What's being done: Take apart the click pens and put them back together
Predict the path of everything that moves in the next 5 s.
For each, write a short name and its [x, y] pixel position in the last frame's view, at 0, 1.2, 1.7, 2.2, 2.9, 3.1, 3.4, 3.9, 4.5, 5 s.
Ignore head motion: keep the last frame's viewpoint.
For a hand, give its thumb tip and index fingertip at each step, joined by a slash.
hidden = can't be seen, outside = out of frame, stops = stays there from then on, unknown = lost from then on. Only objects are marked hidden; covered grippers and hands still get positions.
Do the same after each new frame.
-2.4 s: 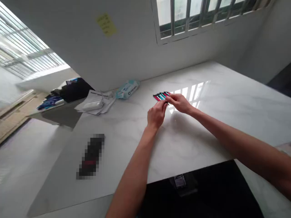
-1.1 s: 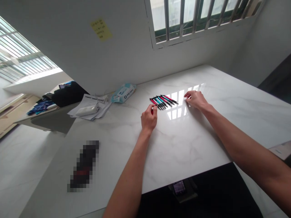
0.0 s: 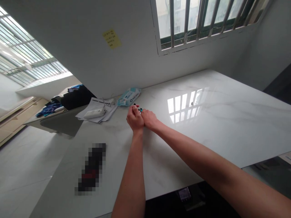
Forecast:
bunch of click pens: [138, 110] [147, 112] [139, 115] [144, 117] [144, 117] [143, 114] [142, 115] [138, 113] [137, 118] [137, 118]
red click pen barrel: hidden hidden hidden [168, 109] [170, 111] [170, 109] [170, 112] [165, 116] [166, 111] [169, 114]
left hand: [133, 107]/[138, 106] [156, 115]/[156, 114] [147, 116]/[146, 115] [169, 110]/[171, 110] [173, 111]/[172, 116] [160, 112]/[155, 112] [153, 118]/[150, 115] [143, 119]/[144, 117] [167, 112]/[168, 116] [173, 119]/[168, 118]
right hand: [142, 114]/[143, 115] [188, 103]/[184, 103] [185, 102]/[182, 102] [167, 105]/[179, 110] [168, 104]/[177, 110] [170, 101]/[176, 107] [169, 104]/[176, 109] [169, 106]/[171, 107] [167, 107]/[169, 108] [168, 108]/[167, 104]

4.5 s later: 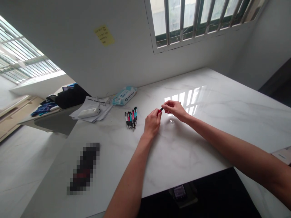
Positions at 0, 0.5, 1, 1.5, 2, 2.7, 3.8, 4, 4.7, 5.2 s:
black pen grip section: [162, 109] [163, 107] [162, 106] [163, 106] [162, 105] [163, 105] [183, 93] [184, 100] hidden hidden
left hand: [161, 112]/[162, 116] [167, 119]/[162, 118] [169, 119]/[162, 118] [171, 119]/[162, 118] [170, 118]/[162, 118] [171, 118]/[162, 118] [170, 116]/[161, 118] [169, 116]/[160, 119] [170, 116]/[162, 119] [172, 118]/[164, 119]
right hand: [161, 107]/[163, 108] [161, 109]/[160, 104] [162, 110]/[159, 102] [162, 111]/[159, 103] [162, 111]/[159, 102] [163, 110]/[159, 103] [183, 95]/[182, 93] [184, 102]/[182, 100] [170, 102]/[169, 102] [163, 107]/[164, 107]

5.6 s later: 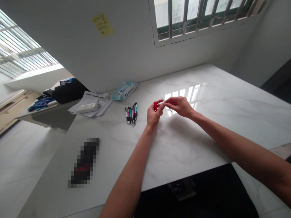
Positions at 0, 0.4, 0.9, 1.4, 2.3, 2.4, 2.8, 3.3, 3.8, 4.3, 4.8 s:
red click pen barrel: [156, 107] [151, 106] [151, 106] [159, 108] [179, 96] [178, 94] [178, 96] [179, 96] [172, 97] [171, 99] [178, 96]
thin pen ink refill: [162, 102] [161, 108] [188, 101] [186, 102] [185, 103] [185, 103] [185, 103] hidden hidden hidden hidden
left hand: [165, 104]/[164, 101] [160, 103]/[158, 103] [158, 106]/[157, 106] [163, 111]/[164, 111] [179, 102]/[180, 98] [178, 101]/[180, 96] [179, 101]/[180, 94] [180, 102]/[181, 96] [168, 99]/[174, 99] [171, 98]/[168, 94] [173, 102]/[171, 102]
right hand: [165, 104]/[165, 104] [165, 111]/[164, 112] [188, 100]/[188, 100] [187, 100]/[185, 101] [185, 99]/[183, 99] [186, 99]/[183, 99] [186, 99]/[183, 99] [185, 99]/[183, 99] [179, 98]/[178, 99] [171, 106]/[173, 103] [178, 94]/[177, 94]

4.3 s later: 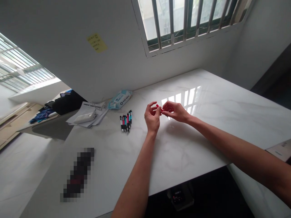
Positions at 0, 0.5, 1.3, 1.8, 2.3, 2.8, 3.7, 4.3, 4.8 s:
red click pen barrel: [159, 108] [166, 105] [181, 99] [182, 105] [180, 106] stops
left hand: [162, 106]/[158, 102] [164, 109]/[163, 109] [162, 118]/[159, 109] [160, 113]/[159, 109] [158, 112]/[161, 109] [161, 109]/[167, 108] [166, 111]/[163, 110] [167, 112]/[164, 110] [167, 112]/[166, 111]
right hand: [162, 114]/[164, 111] [167, 102]/[167, 102] [181, 98]/[180, 97] [179, 105]/[182, 107] [178, 106]/[182, 108] [165, 117]/[165, 117] [177, 107]/[172, 108] [180, 105]/[176, 104] [178, 110]/[176, 106]

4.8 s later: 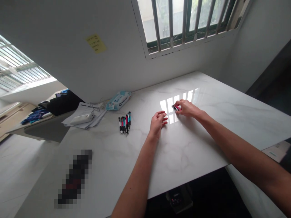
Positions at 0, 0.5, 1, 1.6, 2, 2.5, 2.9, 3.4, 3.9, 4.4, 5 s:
teal click pen barrel: [129, 119] [130, 119] [131, 119] [130, 114] [142, 119] [150, 122] [150, 120] [150, 121] [150, 120] [150, 122] [145, 118]
black pen grip section: hidden hidden hidden [140, 115] [146, 114] [154, 118] [155, 116] [154, 117] [154, 117] [154, 118] [150, 114]
small pen tip cone: hidden hidden hidden [144, 115] [148, 111] [151, 112] [153, 114] [155, 115] [154, 115] [155, 111] [163, 111]
left hand: [167, 114]/[165, 113] [130, 122]/[128, 119] [129, 122]/[128, 120] [127, 111]/[124, 109] [149, 114]/[148, 112] [154, 120]/[157, 119] [155, 118]/[156, 118] [154, 117]/[155, 119] [153, 117]/[155, 119] [153, 116]/[156, 121] [150, 114]/[153, 114]
right hand: [177, 112]/[175, 108] [178, 111]/[175, 108] [178, 111]/[175, 108] [174, 108]/[172, 107] [158, 107]/[165, 109] [151, 114]/[162, 120] [154, 112]/[162, 118] [155, 115]/[158, 117] [154, 115]/[154, 115] [156, 111]/[158, 110] [164, 111]/[162, 110]

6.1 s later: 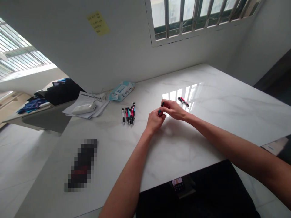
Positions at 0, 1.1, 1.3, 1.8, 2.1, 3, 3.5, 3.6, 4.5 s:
teal click pen barrel: [160, 112] [159, 112] [159, 112] [159, 112] [159, 112] [153, 111] [154, 111] stops
black pen grip section: [162, 106] [160, 104] [160, 104] [160, 104] [160, 100] [174, 95] [170, 102] [169, 102] hidden
left hand: [162, 116]/[160, 118] [164, 116]/[159, 117] [164, 116]/[158, 117] [165, 115]/[159, 116] [165, 116]/[158, 116] [160, 114]/[153, 116] [161, 114]/[153, 116] [161, 113]/[154, 116] [162, 114]/[157, 116]
right hand: [160, 109]/[164, 111] [161, 109]/[157, 102] [160, 109]/[156, 103] [160, 109]/[157, 102] [160, 105]/[158, 97] [174, 97]/[171, 93] [171, 104]/[165, 99] [170, 104]/[165, 99] [156, 107]/[155, 107]

